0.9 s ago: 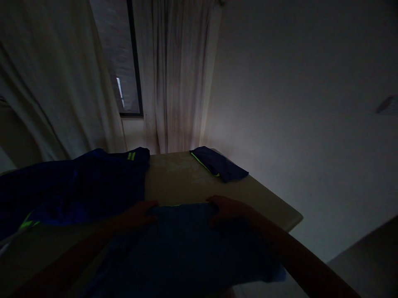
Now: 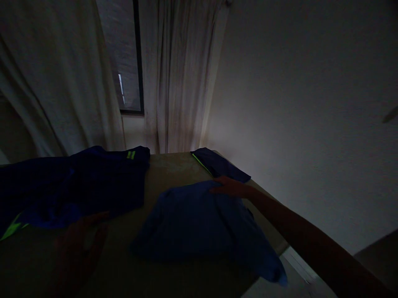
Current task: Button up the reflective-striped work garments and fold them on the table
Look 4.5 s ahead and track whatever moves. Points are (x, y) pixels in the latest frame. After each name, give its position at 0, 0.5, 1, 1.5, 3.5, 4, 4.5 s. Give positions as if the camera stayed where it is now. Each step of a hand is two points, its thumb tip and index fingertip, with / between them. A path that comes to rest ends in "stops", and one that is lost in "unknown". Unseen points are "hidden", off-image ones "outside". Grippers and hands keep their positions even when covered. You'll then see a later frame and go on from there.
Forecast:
light blue folded work garment with reflective stripes: (202, 222) (214, 189) (224, 164) stops
navy work shirt with reflective chest stripes: (99, 184) (99, 184) (99, 184) (99, 182) (172, 234) (170, 235) (167, 240)
left hand: (103, 227)/(107, 212) (117, 227)/(123, 219) (121, 226)/(127, 218) (120, 202)/(127, 200) (156, 253)/(156, 229) (147, 219)/(164, 210) (141, 204)/(145, 194)

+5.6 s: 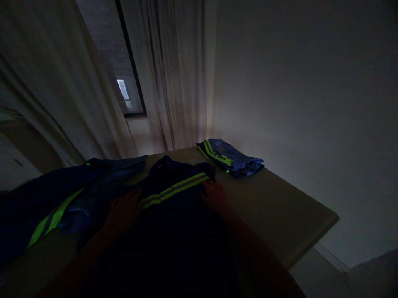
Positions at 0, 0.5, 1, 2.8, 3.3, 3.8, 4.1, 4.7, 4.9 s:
navy work shirt with reflective chest stripes: (168, 232) (156, 234) (160, 228) (165, 222) (162, 226) (163, 226) (162, 224) (163, 226) (163, 229)
left hand: (141, 200)/(140, 191) (130, 188)/(130, 182) (131, 170)/(131, 164) (163, 185)/(166, 176) (149, 178)/(146, 168) (127, 185)/(124, 187) (109, 176)/(103, 166) (139, 186)/(134, 180) (138, 184)/(140, 181)
right hand: (204, 193)/(202, 182) (195, 197)/(194, 186) (195, 196)/(194, 187) (227, 170)/(230, 160) (183, 210)/(183, 200) (184, 210)/(183, 200) (184, 209)/(183, 199) (176, 223)/(176, 214) (177, 232)/(179, 229)

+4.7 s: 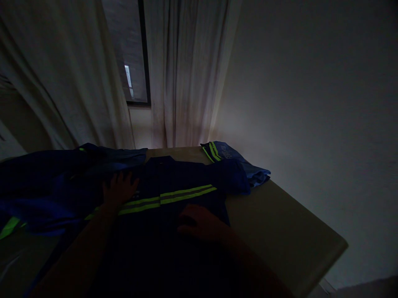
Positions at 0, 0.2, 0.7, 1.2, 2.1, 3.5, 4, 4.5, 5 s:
navy work shirt with reflective chest stripes: (160, 230) (159, 232) (154, 234) (159, 239) (161, 223) (164, 226) (164, 226) (165, 227) (163, 222)
left hand: (137, 181)/(132, 174) (137, 179)/(139, 176) (169, 208)/(167, 193) (159, 195)/(163, 191) (162, 205)/(167, 195) (167, 197)/(169, 196) (166, 196)/(168, 195) (166, 200)/(171, 195) (167, 196)/(172, 188)
right hand: (178, 230)/(178, 220) (179, 241)/(180, 237) outside/(165, 286) outside/(246, 270) (162, 206)/(169, 192) (170, 202)/(172, 201) (171, 201)/(170, 202) (174, 198)/(174, 201) (164, 217)/(169, 203)

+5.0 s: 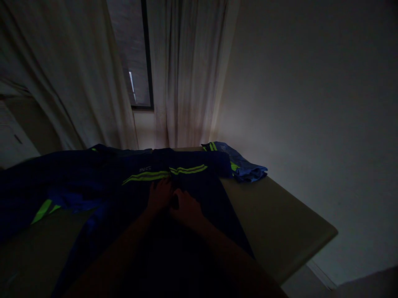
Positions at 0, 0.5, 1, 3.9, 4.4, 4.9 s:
navy work shirt with reflective chest stripes: (168, 214) (170, 211) (171, 213) (171, 223) (172, 218) (173, 219)
left hand: (171, 191)/(176, 184) (171, 195)/(171, 194) (175, 197)/(172, 205) unknown
right hand: (169, 208)/(173, 196) (184, 200)/(181, 204) (177, 210)/(176, 210) (180, 200)/(178, 195) (182, 195)/(178, 194) (175, 199)/(177, 198)

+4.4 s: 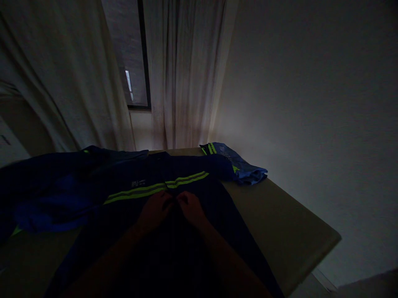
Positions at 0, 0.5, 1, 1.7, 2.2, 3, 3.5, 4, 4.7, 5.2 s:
navy work shirt with reflective chest stripes: (169, 225) (169, 226) (171, 224) (172, 225) (172, 225) (171, 225) (169, 224) (170, 225) (170, 227) (168, 216)
left hand: (171, 202)/(172, 201) (171, 202)/(172, 202) (170, 202)/(170, 202) (170, 203)/(173, 202) (170, 203)/(171, 203) (168, 202)/(171, 203) (170, 201)/(172, 200) (170, 203)/(173, 201) (169, 205)/(174, 197) (161, 194)/(166, 194)
right hand: (180, 200)/(175, 199) (172, 205)/(174, 203) (177, 198)/(173, 197) (179, 202)/(175, 201) (181, 199)/(176, 196) (175, 200)/(171, 202) (171, 203)/(171, 204) (175, 200)/(174, 201) (178, 206)/(173, 203) (176, 221)/(178, 215)

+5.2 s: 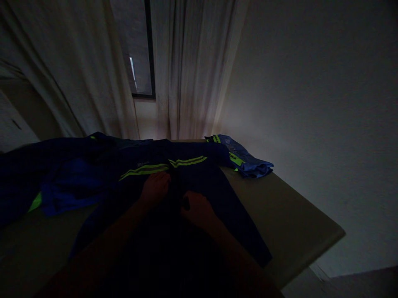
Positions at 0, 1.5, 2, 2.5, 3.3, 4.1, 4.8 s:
left hand: (166, 182)/(171, 183) (179, 207)/(180, 208) (178, 210)/(181, 209) (178, 208)/(181, 210) (177, 208)/(180, 209) (178, 208)/(180, 210) (181, 208)/(181, 208)

